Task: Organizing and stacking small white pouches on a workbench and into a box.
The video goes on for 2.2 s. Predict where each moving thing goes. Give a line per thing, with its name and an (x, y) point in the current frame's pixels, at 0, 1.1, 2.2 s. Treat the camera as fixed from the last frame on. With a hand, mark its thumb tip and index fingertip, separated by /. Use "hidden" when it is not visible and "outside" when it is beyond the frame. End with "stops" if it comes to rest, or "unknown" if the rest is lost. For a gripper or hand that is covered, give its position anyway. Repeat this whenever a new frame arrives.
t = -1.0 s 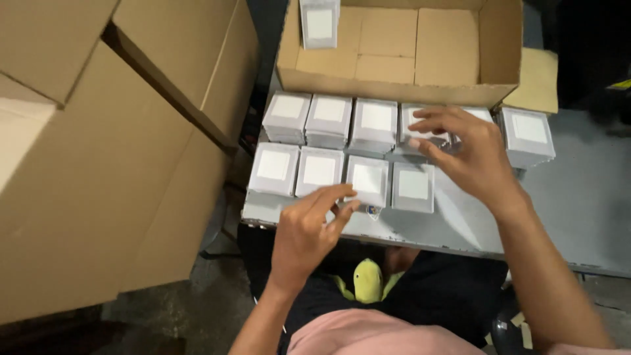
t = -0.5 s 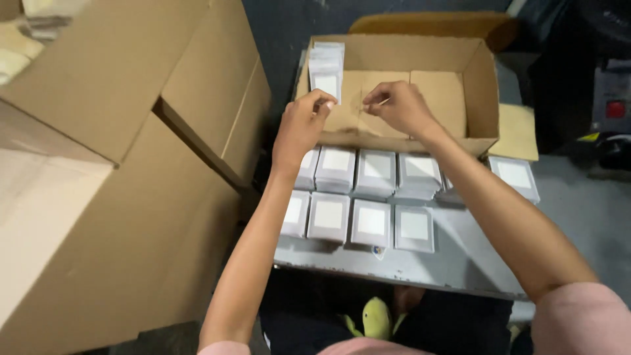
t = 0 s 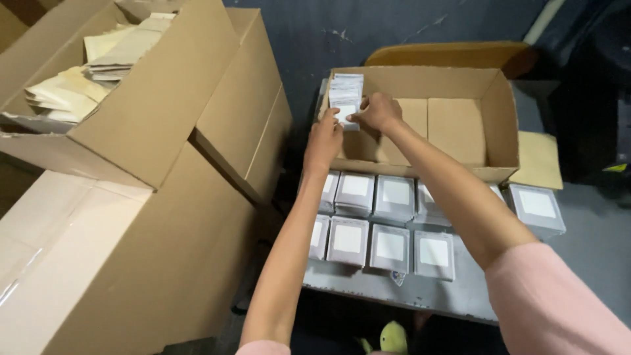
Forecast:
white pouch with square label: (389, 247) (395, 205) (415, 263)
white pouch with square label: (345, 113) (358, 118) (358, 118)
left hand: (340, 126)/(339, 112) (390, 192)/(385, 192) (405, 235)/(409, 239)
right hand: (350, 118)/(362, 109) (411, 209)/(414, 200) (443, 238)/(432, 241)

